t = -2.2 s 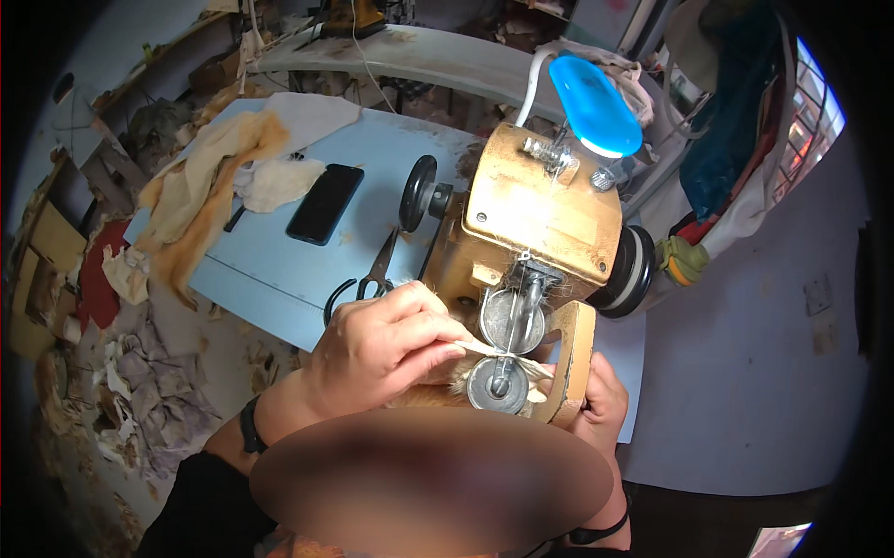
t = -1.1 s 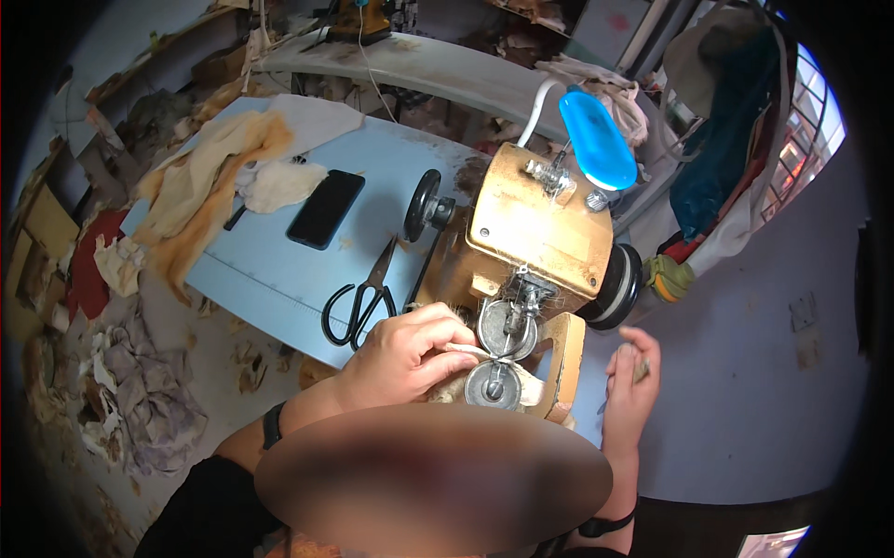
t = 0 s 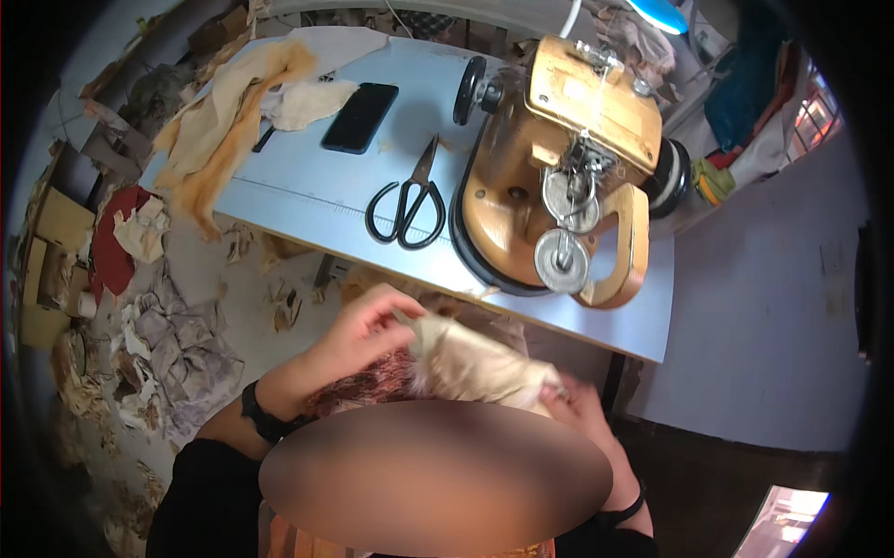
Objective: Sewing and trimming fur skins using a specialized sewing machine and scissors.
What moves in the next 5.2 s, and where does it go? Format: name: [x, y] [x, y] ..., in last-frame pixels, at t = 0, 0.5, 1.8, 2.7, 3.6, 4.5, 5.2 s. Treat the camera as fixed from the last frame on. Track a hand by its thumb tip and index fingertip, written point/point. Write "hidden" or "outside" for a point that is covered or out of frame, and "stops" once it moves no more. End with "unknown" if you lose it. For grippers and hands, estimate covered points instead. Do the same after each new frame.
cream and tan fur pelt: [478, 365] [415, 387] [302, 538] outside [424, 377] [439, 375] [424, 390]
left hand: [417, 348]/[426, 331] [406, 385]/[426, 372] unknown
right hand: [527, 401]/[521, 389] [449, 455]/[464, 413] [633, 459]/[629, 412] [764, 463]/[777, 433] [536, 410]/[527, 393] [520, 439]/[509, 424] [488, 479]/[495, 473]

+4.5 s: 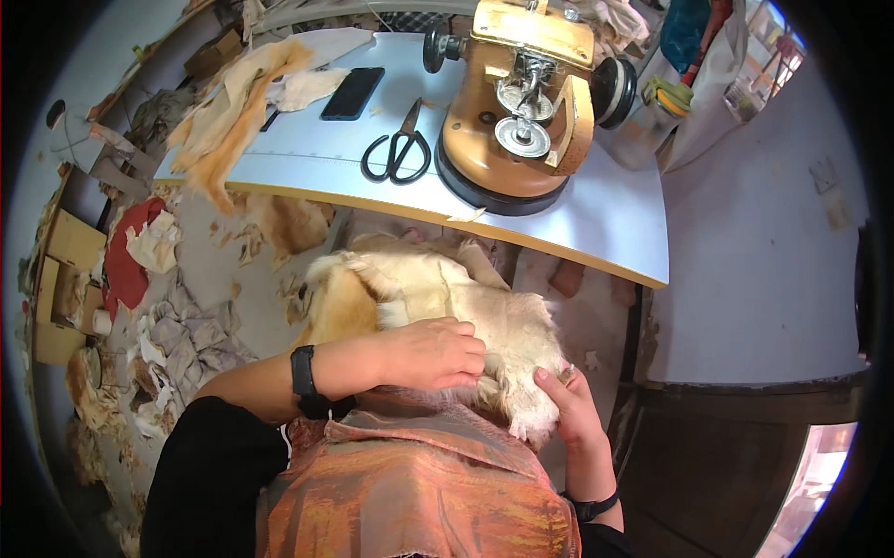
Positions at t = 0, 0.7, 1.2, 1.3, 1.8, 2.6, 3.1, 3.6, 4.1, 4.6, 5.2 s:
cream and tan fur pelt: [444, 310] [432, 334] [437, 330] [425, 325] [421, 339] [410, 339] [392, 359] [425, 233] [335, 174] [358, 314] [481, 342]
slim metal blade tool: hidden hidden hidden hidden hidden hidden hidden hidden [739, 260] [727, 396] [686, 356]
left hand: [465, 386]/[483, 372] [368, 285]/[384, 264] [380, 302]/[389, 295] [417, 346]/[412, 337] [356, 306]/[367, 279] [341, 326]/[341, 309] [295, 354]/[306, 354] [213, 196]/[228, 186] [88, 123]/[99, 103] [133, 95]/[163, 75] [443, 364]/[446, 371]
right hand: [535, 372]/[522, 360] [506, 427]/[513, 422] [587, 411]/[591, 395] [592, 380]/[605, 350] [590, 389]/[576, 382] [510, 346]/[510, 323] [588, 329]/[591, 313] [685, 229]/[691, 228] [702, 222]/[714, 221] [680, 373]/[684, 381] [636, 324]/[636, 341]

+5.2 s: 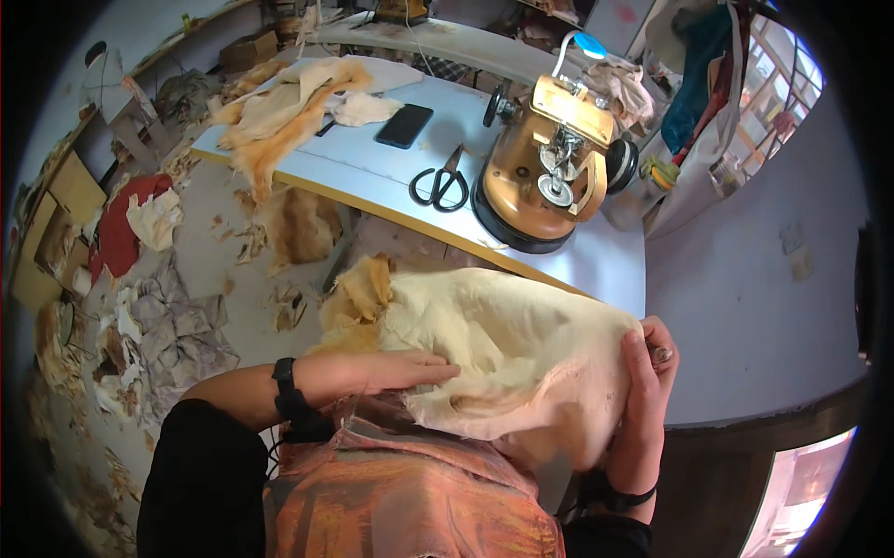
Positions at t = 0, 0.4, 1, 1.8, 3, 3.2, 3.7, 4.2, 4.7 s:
cream and tan fur pelt: [496, 349] [490, 318] [492, 384] [486, 361] [449, 349] [451, 346] [460, 333] [462, 329] [497, 285]
slim metal blade tool: [661, 356] [695, 385] [648, 391] [607, 394] [556, 401] [555, 403] [562, 389] [564, 384] hidden
left hand: [454, 370]/[450, 381] [309, 172]/[352, 149] [439, 353]/[453, 317] [493, 386]/[496, 372] [477, 367]/[484, 354] [474, 359]/[472, 348] [481, 348]/[489, 334] [482, 328]/[483, 314] [498, 245]/[507, 236]
right hand: [624, 332]/[622, 347] [664, 341]/[666, 352] [619, 364]/[617, 381] [585, 365]/[611, 353] [531, 387]/[538, 369] [530, 390]/[533, 369] [533, 376]/[537, 352] [530, 371]/[536, 348] [546, 288]/[550, 273]

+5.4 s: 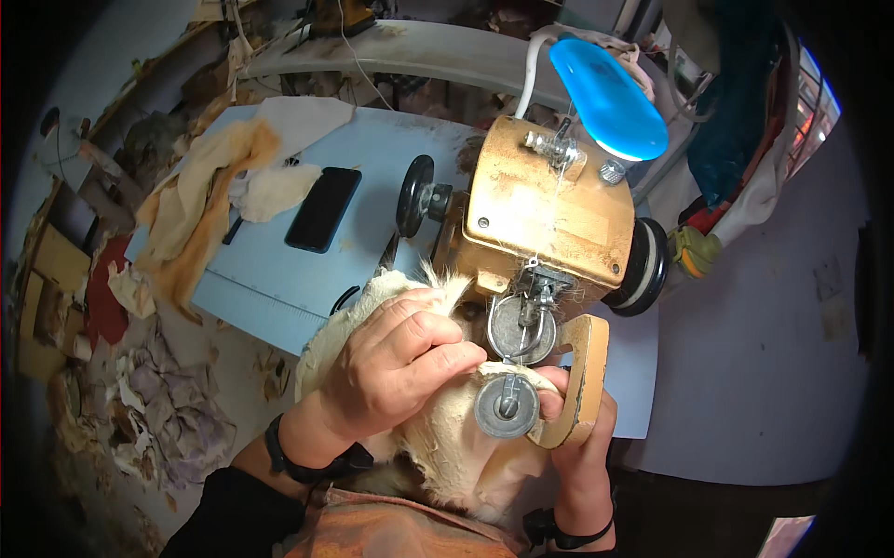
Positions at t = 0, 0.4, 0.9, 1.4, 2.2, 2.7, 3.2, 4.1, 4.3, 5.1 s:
cream and tan fur pelt: [447, 418] [441, 421] [428, 417] [400, 423] [379, 413] [397, 404] [402, 411] [416, 420] [423, 416] [440, 427]
slim metal blade tool: hidden hidden hidden [677, 442] [563, 369] [584, 391] [569, 376] [567, 386] [574, 395] [604, 402]
left hand: [459, 364]/[476, 353] [470, 352]/[473, 340] [424, 338]/[428, 315] [365, 350]/[365, 327] [356, 335]/[357, 273] [359, 312]/[371, 256] [353, 299]/[377, 286] [451, 361]/[440, 346] [445, 355]/[435, 342] [451, 367]/[465, 353]
right hand: [532, 395]/[534, 376] [537, 390]/[541, 374] [564, 383]/[561, 359] [753, 429]/[708, 424] [607, 399]/[589, 376] [564, 409]/[553, 382] [610, 403]/[595, 376] [585, 430]/[578, 391] [582, 451]/[575, 404] [552, 387]/[561, 370]

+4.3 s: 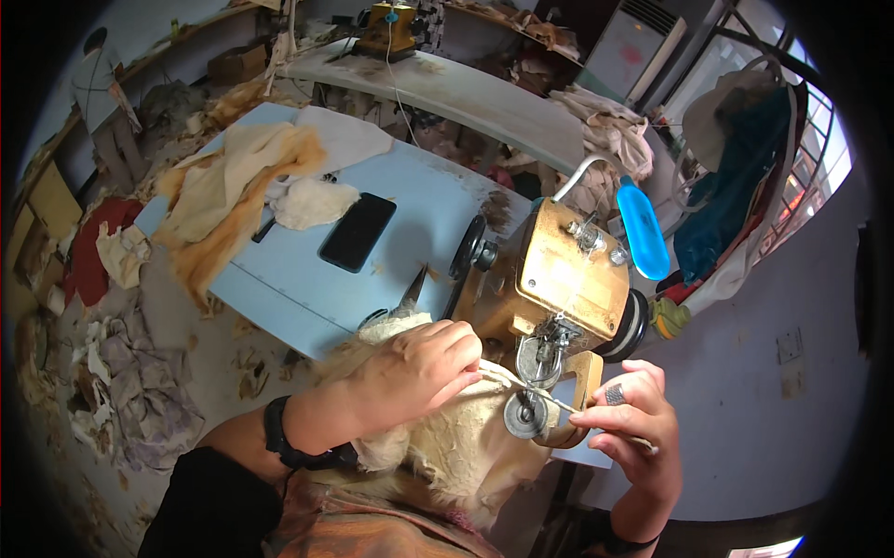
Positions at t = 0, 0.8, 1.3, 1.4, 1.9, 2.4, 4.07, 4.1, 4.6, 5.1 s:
cream and tan fur pelt: [447, 425] [456, 437] [466, 446] [466, 446] [446, 424] [442, 424] [456, 430] [458, 432] [466, 443] [469, 444]
slim metal blade tool: [576, 413] [588, 427] [594, 432] [595, 432] [693, 444] [568, 390] [699, 473] [675, 453] [599, 433] [611, 440]
left hand: [470, 377]/[466, 365] [479, 386]/[497, 376] [499, 390]/[500, 381] [492, 386]/[500, 370] [425, 357]/[430, 335] [442, 347]/[442, 343] [475, 370]/[471, 360] [476, 372]/[473, 362] [489, 384]/[497, 371] [490, 384]/[495, 371]
right hand: [580, 454]/[576, 419] [546, 413]/[553, 401] [576, 420]/[582, 415] [579, 426]/[580, 417] [753, 449]/[722, 440] [612, 414]/[594, 399] [669, 443]/[667, 430] [651, 433]/[652, 422] [581, 422]/[586, 419] [590, 426]/[596, 424]

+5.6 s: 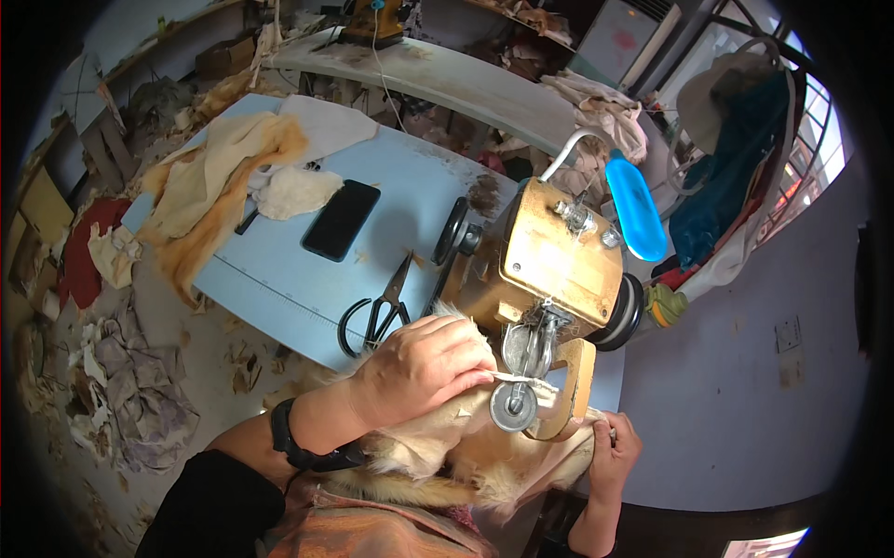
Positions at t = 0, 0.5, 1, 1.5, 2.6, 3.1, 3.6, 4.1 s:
cream and tan fur pelt: [464, 439] [465, 441] [468, 436] [465, 433] [408, 468] [402, 495] [391, 512] [371, 481]
slim metal blade tool: [613, 437] [638, 409] [657, 318] hidden [531, 505] hidden hidden hidden
left hand: [487, 376]/[484, 365] [488, 377]/[485, 369] [476, 382]/[479, 371] [455, 391]/[458, 382] [370, 462]/[381, 438] [336, 504]/[363, 484] [271, 360]/[272, 350] [291, 502]/[292, 504]
right hand: [593, 421]/[597, 419] [624, 393]/[621, 388] [646, 300]/[634, 321] [637, 310]/[622, 319] [504, 503]/[500, 499] [521, 541]/[515, 530] [553, 557]/[543, 555] [546, 539]/[538, 536]

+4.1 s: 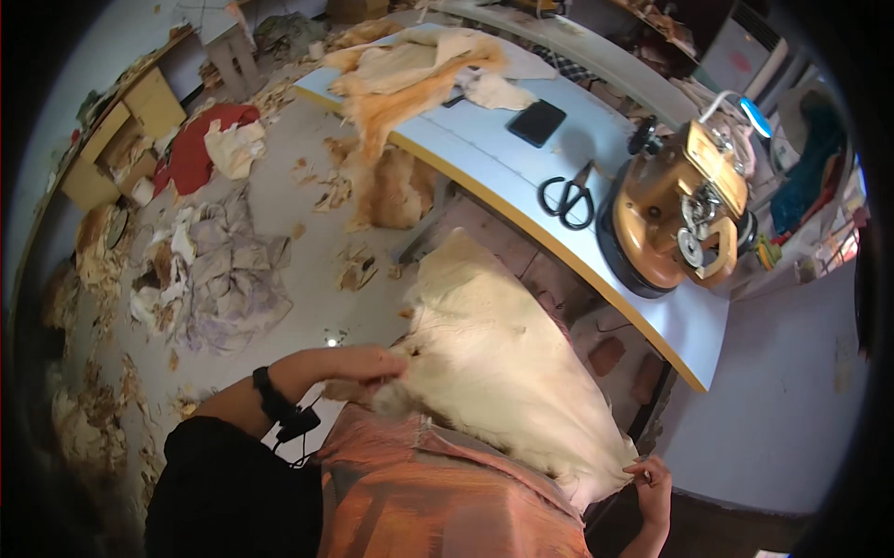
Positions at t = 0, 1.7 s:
cream and tan fur pelt: [496, 370] [467, 339]
left hand: [401, 378]/[397, 384] [398, 359]/[386, 372]
right hand: [632, 478]/[627, 471] [530, 349]/[518, 328]

